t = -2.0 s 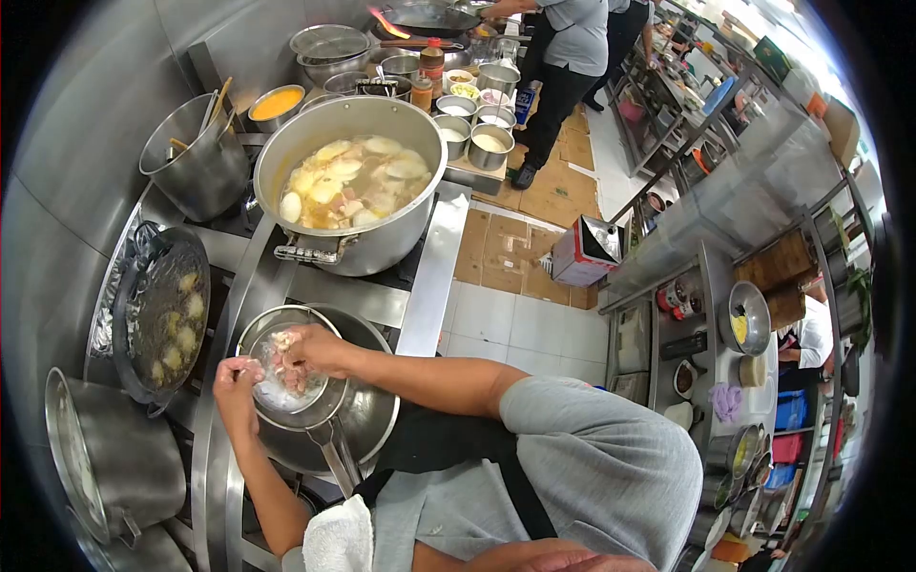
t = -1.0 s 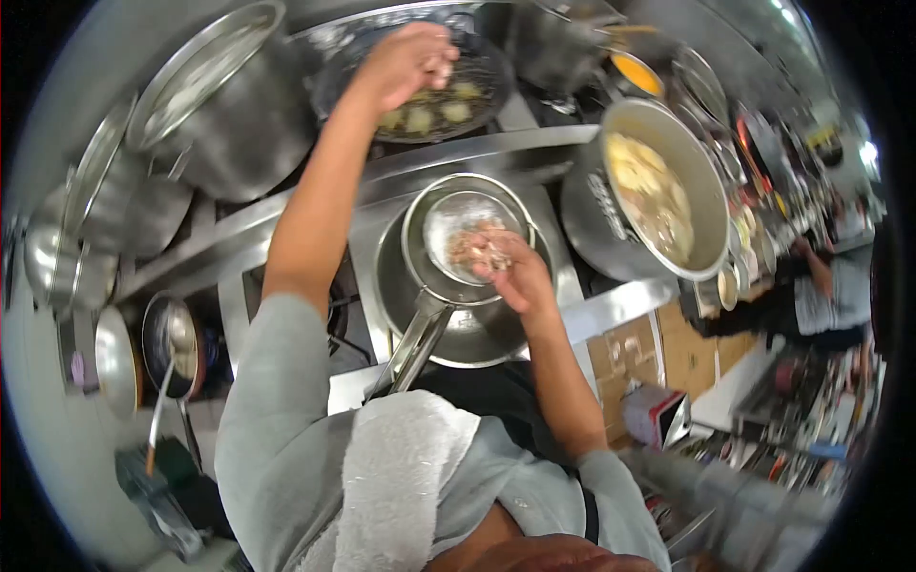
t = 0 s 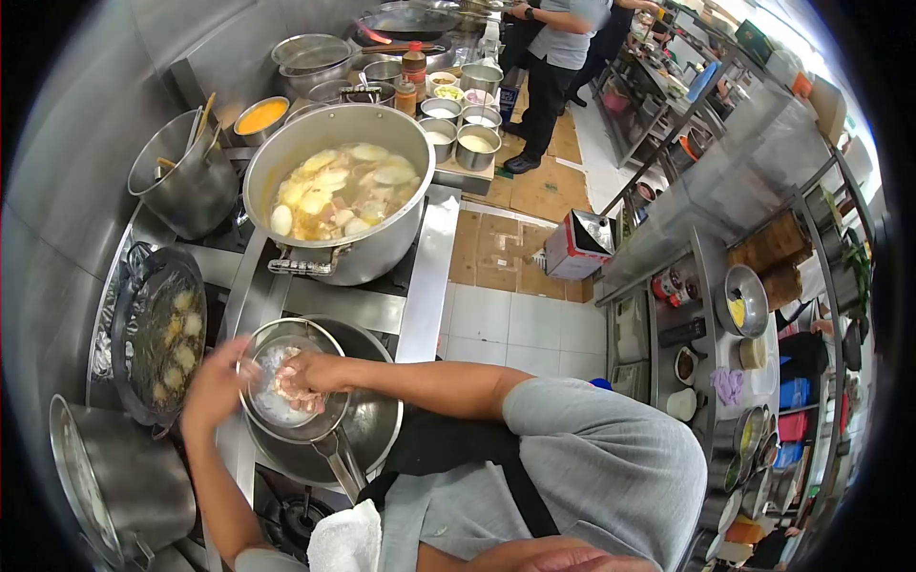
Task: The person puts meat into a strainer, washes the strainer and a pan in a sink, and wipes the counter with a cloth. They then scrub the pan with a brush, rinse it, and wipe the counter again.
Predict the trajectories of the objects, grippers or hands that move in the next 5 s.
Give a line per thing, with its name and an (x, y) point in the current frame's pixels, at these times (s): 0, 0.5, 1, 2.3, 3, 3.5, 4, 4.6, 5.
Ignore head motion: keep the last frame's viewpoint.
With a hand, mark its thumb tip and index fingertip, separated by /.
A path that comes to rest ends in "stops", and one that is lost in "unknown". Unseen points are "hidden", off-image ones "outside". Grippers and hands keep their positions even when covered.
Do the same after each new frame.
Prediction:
left hand: (246, 372)/(242, 341) (281, 396)/(279, 387) (276, 398)/(269, 377) (260, 387)/(252, 378) (266, 389)/(263, 378) (107, 400)/(114, 392) (133, 361)/(131, 364) (178, 350)/(177, 347) (208, 359)/(210, 347)
right hand: (281, 384)/(280, 389) (283, 387)/(291, 400) (280, 380)/(287, 386) (274, 372)/(276, 379) (283, 368)/(275, 370) (271, 371)/(275, 386) (282, 378)/(275, 384) (265, 335)/(264, 377) (239, 321)/(237, 354)

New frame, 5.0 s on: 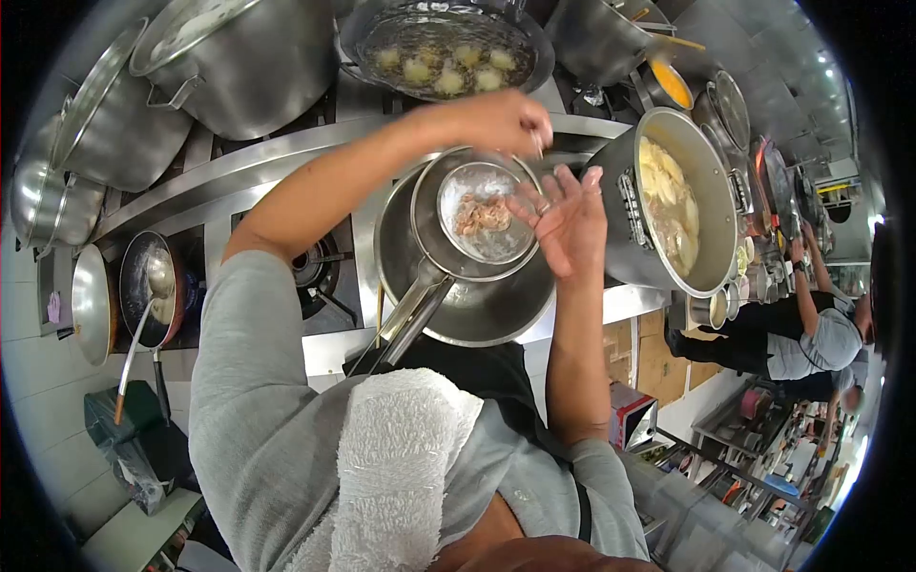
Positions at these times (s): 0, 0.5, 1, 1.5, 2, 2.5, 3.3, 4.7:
bunch of floured raw meat: (482, 216) (482, 216) (501, 217) (498, 197) (510, 210) (506, 208) (508, 215) (501, 226)
left hand: (530, 134)/(538, 132) (528, 81)/(527, 77) (490, 229)/(502, 211) (501, 218)/(520, 201) (520, 218)/(530, 205) (511, 197)/(520, 185) (511, 207)/(506, 200) (465, 112)/(471, 141)
right hand: (601, 175)/(543, 167) (558, 218)/(539, 209) (543, 212)/(528, 212) (511, 206)/(518, 193) (518, 201)/(516, 202) (541, 213)/(528, 205) (519, 220)/(517, 207) (520, 211)/(506, 202)

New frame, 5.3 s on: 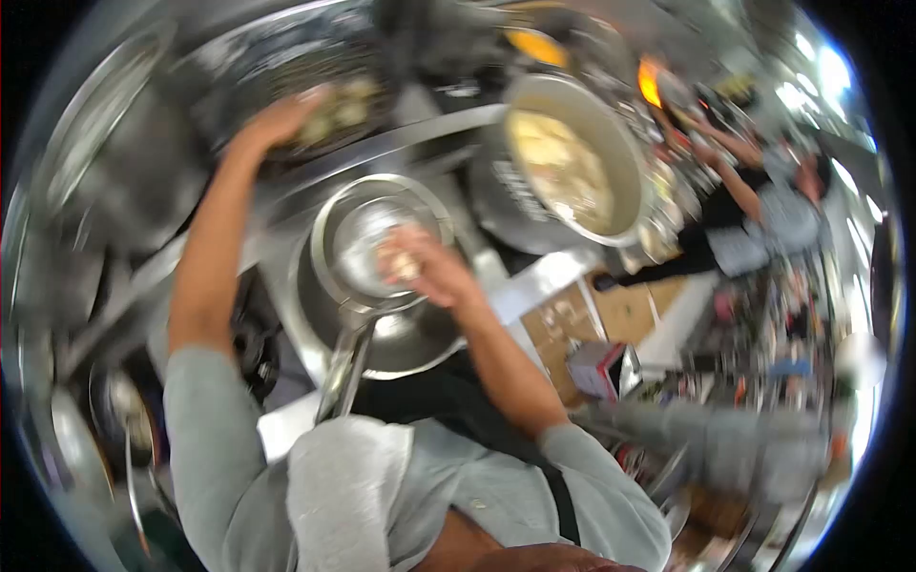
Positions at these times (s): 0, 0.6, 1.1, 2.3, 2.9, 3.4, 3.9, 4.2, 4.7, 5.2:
bunch of floured raw meat: (401, 259) (392, 264) (380, 251) (408, 256) (406, 254) (410, 254) (397, 260) (396, 261) (395, 261) (389, 259)
floured raw meat piece: hidden hidden hidden hidden hidden hidden (392, 236) (377, 204) (373, 168) (262, 70)
left hand: (325, 94)/(324, 95) (402, 269)/(420, 240) (368, 233)/(371, 223) (359, 205)/(360, 207) (345, 92)/(335, 91) (400, 217)/(405, 192) (384, 243)/(393, 237) (368, 194)/(385, 189) (362, 158)/(379, 150) (276, 44)/(284, 46)
right hand: (406, 242)/(391, 238) (400, 249)/(390, 256) (395, 251)/(389, 250) (421, 245)/(420, 244) (413, 248)/(398, 232) (408, 246)/(396, 241) (411, 244)/(400, 244) (419, 239)/(406, 240) (412, 253)/(401, 244) (422, 242)/(407, 232)

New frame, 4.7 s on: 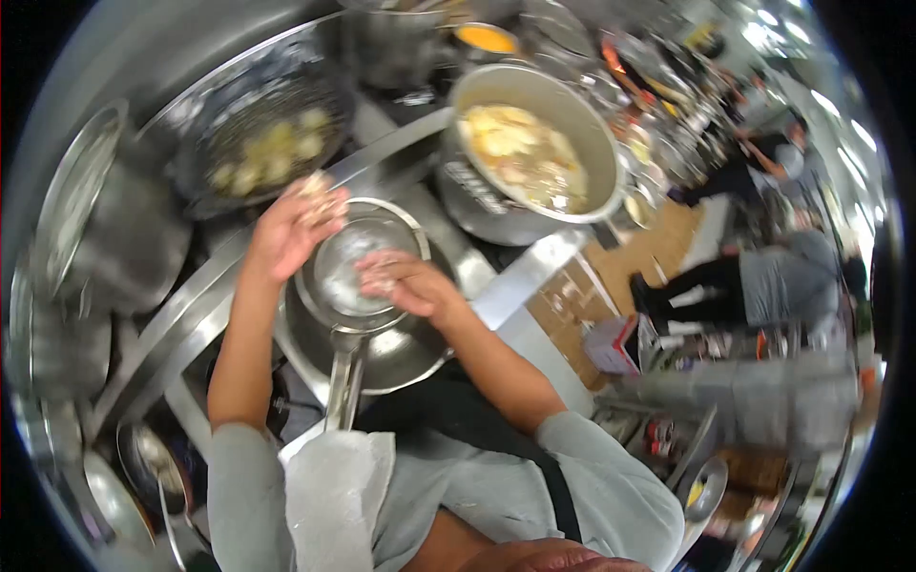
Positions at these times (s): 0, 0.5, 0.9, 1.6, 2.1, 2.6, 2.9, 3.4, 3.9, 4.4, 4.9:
bunch of floured raw meat: (376, 277) (371, 277) (371, 277) (371, 277) (371, 277) (371, 277) (371, 277) (371, 277) (371, 277) (368, 246) (373, 266)
floured raw meat piece: (318, 197) (204, 130) (210, 145) (191, 140) (190, 153) (189, 167) (189, 167) hidden hidden hidden hidden
left hand: (309, 189)/(326, 178) (215, 101)/(226, 99) (228, 105)/(235, 114) (202, 94)/(215, 110) (231, 132)/(226, 129) (309, 176)/(311, 174) (358, 254)/(369, 237) (240, 113)/(233, 142) (358, 248)/(364, 228) (372, 262)/(374, 247) (369, 270)/(371, 256)
right hand: (382, 268)/(371, 262) (388, 256)/(373, 249) (395, 243)/(380, 251) (378, 273)/(367, 264) (386, 267)/(370, 270) (394, 216)/(352, 242) (403, 190)/(354, 212) (406, 220)/(365, 235) (438, 239)/(403, 244) (403, 247)/(392, 246) (376, 258)/(368, 259)

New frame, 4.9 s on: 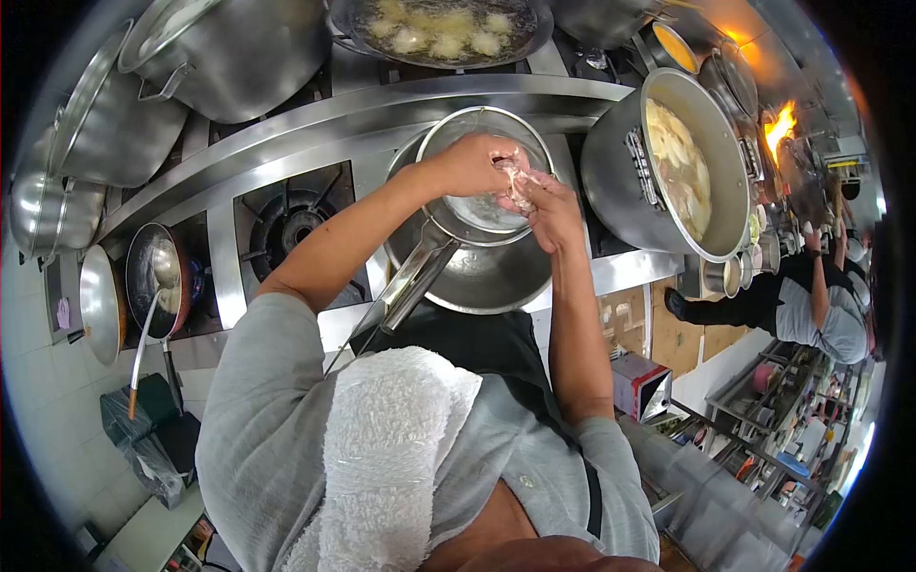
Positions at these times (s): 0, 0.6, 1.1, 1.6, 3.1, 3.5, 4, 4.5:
bunch of floured raw meat: (514, 182) (514, 176) (528, 191) (523, 176) (515, 198) (536, 207) (524, 182) hidden
left hand: (512, 182)/(520, 171) (510, 170)/(518, 156) (493, 151)/(509, 150) (502, 174)/(513, 152) outside (469, 2)/outside (516, 44)/(508, 41) (543, 77)/(541, 73)
right hand: (522, 176)/(510, 172) (525, 175)/(518, 169) (536, 175)/(529, 170) (533, 169)/(531, 163) (534, 171)/(519, 178) (556, 165)/(544, 183) (561, 160)/(528, 159) (598, 159)/(567, 157)

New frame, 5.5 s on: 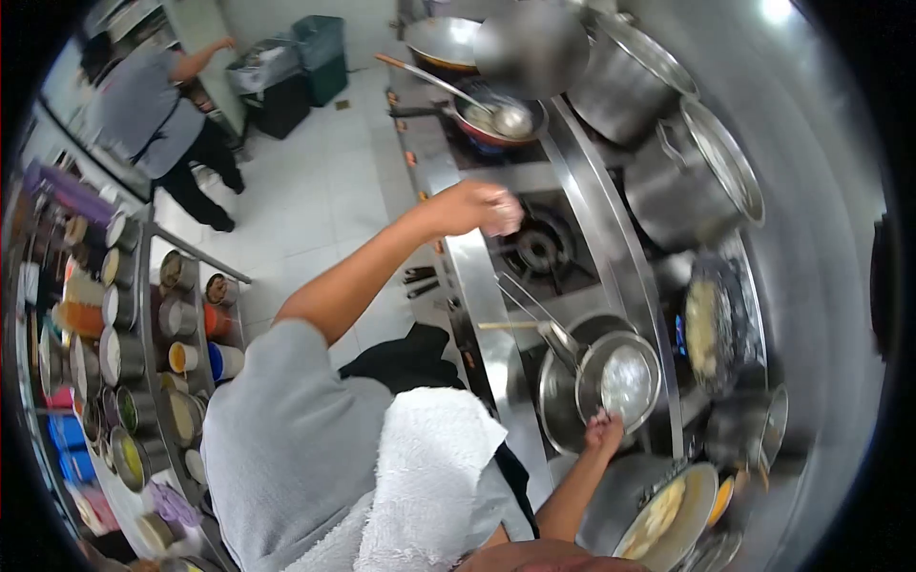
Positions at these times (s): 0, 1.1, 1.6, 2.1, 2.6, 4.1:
small round metal plate: (625, 386) hidden hidden outside outside outside
left hand: (511, 220)/(511, 226) (230, 203)/(231, 205) (232, 97)/(233, 99) (280, 28)/(281, 30) outside outside
right hand: (614, 411)/(609, 411) (311, 34)/(307, 42) outside outside outside outside/(476, 0)

